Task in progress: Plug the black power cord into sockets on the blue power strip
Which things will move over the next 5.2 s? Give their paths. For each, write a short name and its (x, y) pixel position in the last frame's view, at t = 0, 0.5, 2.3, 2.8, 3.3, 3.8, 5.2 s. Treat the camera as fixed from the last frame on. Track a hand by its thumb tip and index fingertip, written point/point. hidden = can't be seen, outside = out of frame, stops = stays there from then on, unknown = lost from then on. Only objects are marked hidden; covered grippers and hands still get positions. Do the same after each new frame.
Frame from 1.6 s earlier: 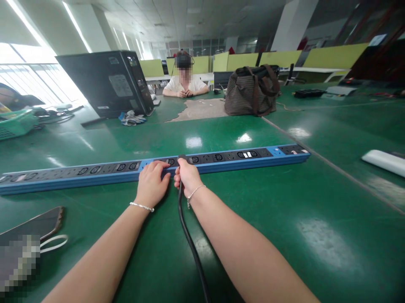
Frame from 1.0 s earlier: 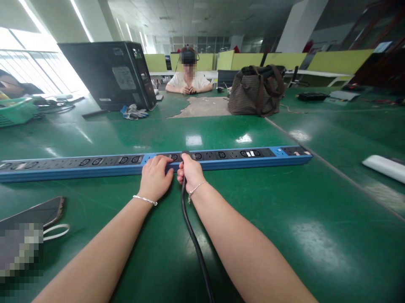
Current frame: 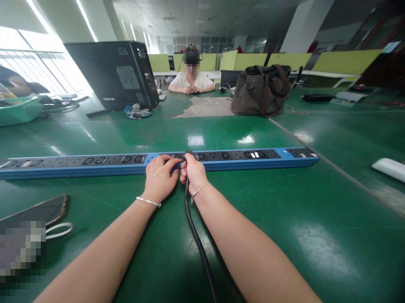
black power cord with plug: (190, 222) (191, 222) (187, 212) (252, 216) (267, 220) (266, 223) (262, 218)
right hand: (186, 155)/(183, 164) (186, 157)/(183, 165) (176, 145)/(176, 163) (230, 142)/(233, 152) (245, 150)/(248, 159) (241, 153)/(244, 162) (240, 151)/(239, 161)

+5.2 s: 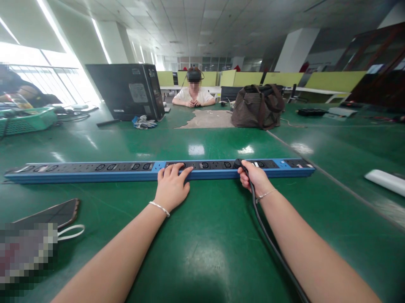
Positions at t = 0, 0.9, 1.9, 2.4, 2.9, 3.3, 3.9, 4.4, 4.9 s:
black power cord with plug: (263, 226) (299, 224) (307, 231) (310, 231) (302, 235) (306, 234) (299, 228) stops
right hand: (241, 161)/(241, 170) (276, 153)/(276, 160) (276, 162)/(279, 168) stops

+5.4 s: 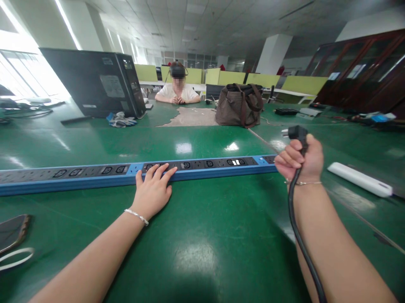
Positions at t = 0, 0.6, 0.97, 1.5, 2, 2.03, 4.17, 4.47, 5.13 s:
black power cord with plug: (292, 212) (290, 221) (294, 218) (293, 221) (293, 225) (292, 225) (281, 223) (282, 224) (284, 226)
right hand: (298, 136)/(295, 151) (269, 156)/(272, 162) (268, 155)/(273, 161) (266, 158)/(271, 164) (265, 157)/(270, 164) (265, 157)/(270, 164) (258, 155)/(260, 161) unknown

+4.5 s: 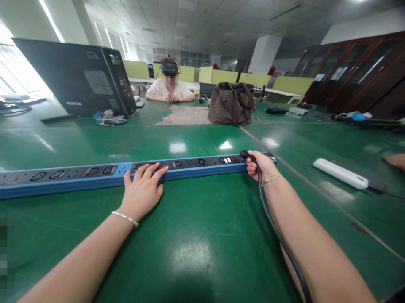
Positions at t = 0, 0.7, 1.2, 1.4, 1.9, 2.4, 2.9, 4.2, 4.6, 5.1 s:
black power cord with plug: (271, 220) (273, 222) (268, 220) (269, 220) (271, 211) (243, 222) (238, 221) (235, 221) (238, 213) (271, 214)

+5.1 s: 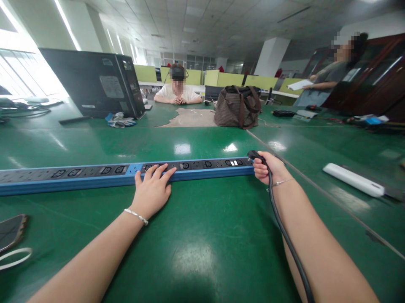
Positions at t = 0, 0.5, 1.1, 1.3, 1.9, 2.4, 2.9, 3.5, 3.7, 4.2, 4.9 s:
black power cord with plug: (278, 219) (278, 222) (280, 225) (281, 225) (271, 226) (285, 221) (285, 223) (288, 224) (288, 224) (289, 226) (292, 228)
right hand: (257, 154)/(261, 161) (253, 159)/(258, 166) (253, 159)/(258, 167) (253, 160)/(257, 167) (253, 155)/(256, 166) (274, 153)/(278, 161) (267, 157)/(271, 164) (264, 158)/(270, 165) stops

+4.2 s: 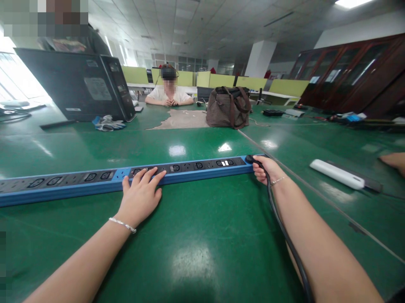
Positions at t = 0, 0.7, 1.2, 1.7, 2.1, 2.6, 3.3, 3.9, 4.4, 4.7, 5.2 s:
black power cord with plug: (279, 222) (282, 224) (280, 226) (287, 226) (273, 224) (276, 220) (268, 217) stops
right hand: (252, 157)/(258, 165) (252, 157)/(257, 164) (253, 157)/(257, 165) (252, 157)/(257, 164) (253, 157)/(255, 164) (251, 157)/(256, 163) (252, 158)/(254, 163) (261, 152)/(260, 158) (245, 154)/(244, 159) stops

